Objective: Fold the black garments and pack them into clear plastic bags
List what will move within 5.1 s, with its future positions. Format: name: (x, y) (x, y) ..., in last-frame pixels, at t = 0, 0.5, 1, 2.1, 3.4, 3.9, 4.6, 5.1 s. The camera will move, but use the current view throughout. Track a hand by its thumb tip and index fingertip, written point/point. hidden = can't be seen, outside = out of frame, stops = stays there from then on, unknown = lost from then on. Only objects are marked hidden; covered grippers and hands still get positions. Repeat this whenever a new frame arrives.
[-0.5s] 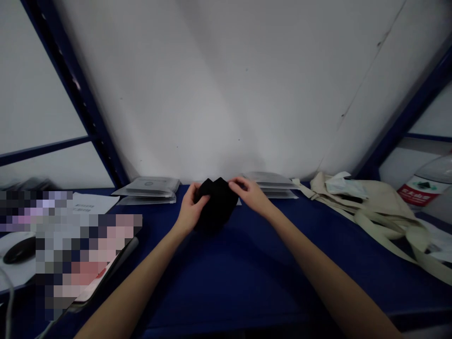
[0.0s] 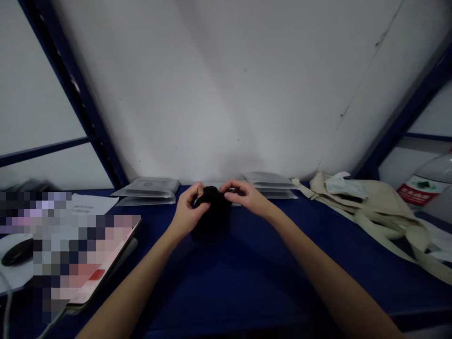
black garment: (212, 211) (224, 214) (223, 284) (225, 275) (225, 274) (225, 264) (225, 250) (221, 235)
left hand: (209, 200)/(196, 204) (196, 193)/(201, 191) (205, 266)/(214, 254) (181, 269)/(169, 247) (172, 288)/(178, 252) unknown
right hand: (224, 195)/(223, 195) (238, 214)/(245, 213) (252, 263)/(246, 252) (266, 225)/(269, 234) (302, 332)/(283, 303) unknown

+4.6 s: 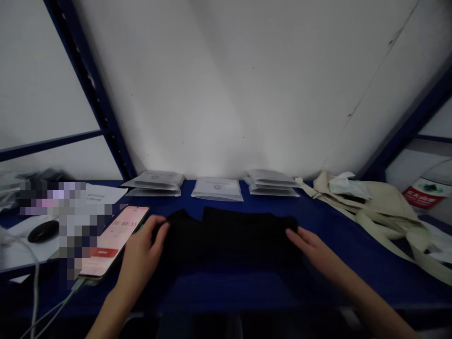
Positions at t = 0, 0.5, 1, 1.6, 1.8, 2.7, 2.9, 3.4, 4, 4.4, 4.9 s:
black garment: (227, 239) (223, 227) (221, 230) (237, 228) (240, 228) (244, 233) (245, 233) (242, 227) (217, 221) (214, 228) (217, 232)
left hand: (165, 225)/(166, 224) (176, 208)/(166, 213) (161, 233)/(155, 233) (253, 227)/(253, 221) (269, 258)/(264, 234) (252, 263)/(245, 233) (253, 262)/(252, 231) (262, 269)/(248, 237) (254, 275)/(251, 251) (235, 272)/(240, 249) (220, 262)/(217, 243)
right hand: (285, 233)/(276, 236) (266, 216)/(273, 220) (272, 227)/(284, 239) (273, 230)/(285, 243) (275, 240)/(289, 252) (294, 235)/(280, 230) (298, 247)/(283, 248) (272, 230)/(271, 231) (220, 229)/(217, 225) (223, 232)/(209, 222) (217, 221)/(205, 219)

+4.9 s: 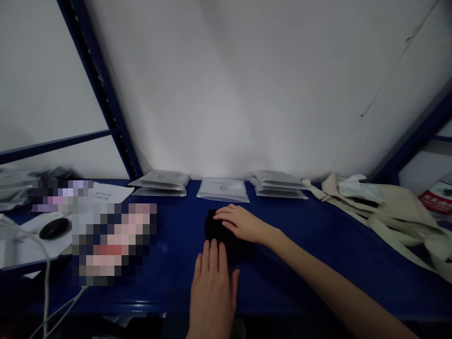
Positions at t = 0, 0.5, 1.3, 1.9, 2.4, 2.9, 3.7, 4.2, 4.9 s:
black garment: (225, 234) (234, 235) (241, 215) (238, 210) (236, 207) (238, 206) (233, 204) (229, 210) (231, 196)
left hand: (228, 264)/(224, 244) (218, 235)/(215, 229) (212, 206)/(213, 197) (216, 209)/(226, 197) (222, 203)/(227, 200) (222, 196)/(226, 199) (213, 201)/(215, 202) (213, 200)/(214, 202) (212, 197)/(217, 192)
right hand: (224, 222)/(212, 220) (231, 226)/(224, 213) (242, 204)/(241, 207) (242, 201)/(237, 203) (241, 201)/(236, 198) (239, 204)/(235, 200) (234, 199)/(229, 210) (233, 225)/(224, 205) (221, 201)/(210, 196)

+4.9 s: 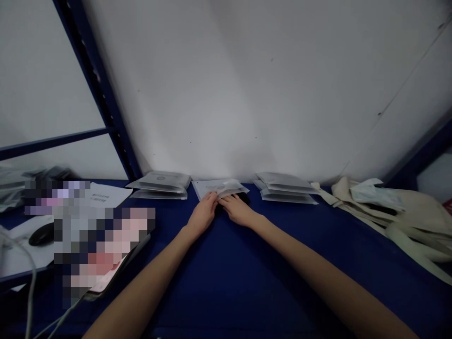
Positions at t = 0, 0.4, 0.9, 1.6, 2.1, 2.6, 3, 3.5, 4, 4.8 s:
frosted plastic bag: (220, 188) (216, 186) (221, 190) (220, 191) (230, 196) (231, 196) (229, 195) (231, 197) (228, 199) (221, 196)
left hand: (215, 202)/(221, 196) (212, 200)/(216, 192) (224, 208)/(231, 196) (220, 207)/(229, 195) (208, 205)/(211, 201) (208, 206)/(212, 204) (213, 203)/(205, 198) (209, 204)/(206, 212) (209, 204)/(207, 209) (201, 200)/(194, 202)
right hand: (225, 206)/(213, 200) (219, 205)/(211, 202) (227, 215)/(219, 214) (220, 207)/(213, 207) (230, 208)/(221, 197) (226, 202)/(218, 193) (226, 217)/(229, 202) (211, 217)/(205, 221) (209, 204)/(211, 208) (254, 193)/(254, 197)

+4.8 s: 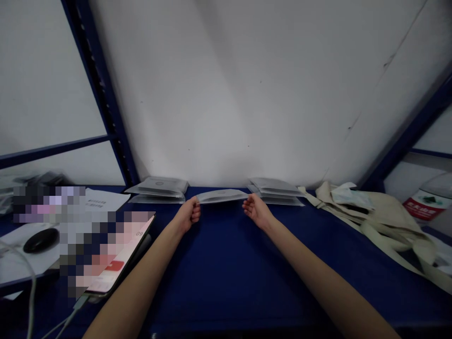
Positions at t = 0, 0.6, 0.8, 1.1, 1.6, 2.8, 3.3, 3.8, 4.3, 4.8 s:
frosted plastic bag: (222, 196) (244, 176) (267, 180) (284, 182) stops
frosted plastic bag: (160, 186) (160, 186) (160, 186) (160, 186) (163, 186) (218, 197) (224, 196) (225, 199) (227, 200) (243, 203)
black garment: hidden hidden hidden hidden hidden hidden hidden (227, 208) (226, 208) (224, 193)
left hand: (199, 204)/(193, 206) (212, 208)/(211, 212) (210, 208)/(209, 211) (197, 200)/(196, 201) (185, 198)/(184, 193) (217, 204)/(211, 200) (193, 200)/(189, 197) (218, 208)/(225, 205) (221, 216)/(232, 214) (200, 191)/(202, 190)
right hand: (247, 196)/(248, 200) (259, 182)/(255, 181) (279, 185)/(271, 187) (268, 189)/(262, 195) (275, 188)/(269, 192) (230, 210)/(236, 212) (247, 202)/(256, 205) (244, 206)/(252, 209) (239, 209)/(245, 212) (252, 200)/(259, 202)

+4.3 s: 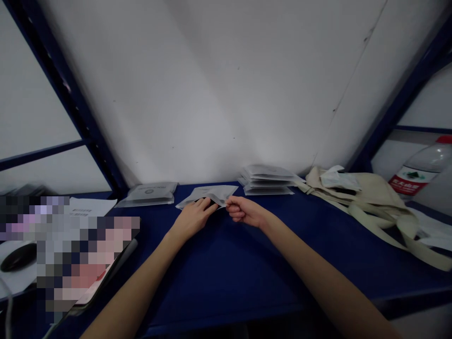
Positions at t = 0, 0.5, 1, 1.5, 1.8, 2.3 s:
frosted plastic bag: (209, 195) (228, 196) (212, 191) (207, 190) stops
black garment: (213, 203) (206, 188) (203, 220) (203, 219) (216, 221) (221, 220)
left hand: (208, 211)/(219, 208) (181, 189)/(183, 187) (182, 190)/(182, 189) (178, 191)/(179, 193) (178, 208)/(173, 210) (183, 204)/(180, 204)
right hand: (225, 203)/(230, 205) (239, 192)/(246, 194) (229, 193)/(232, 196) (221, 229)/(221, 228) (236, 195)/(246, 201) (254, 179)/(256, 186)

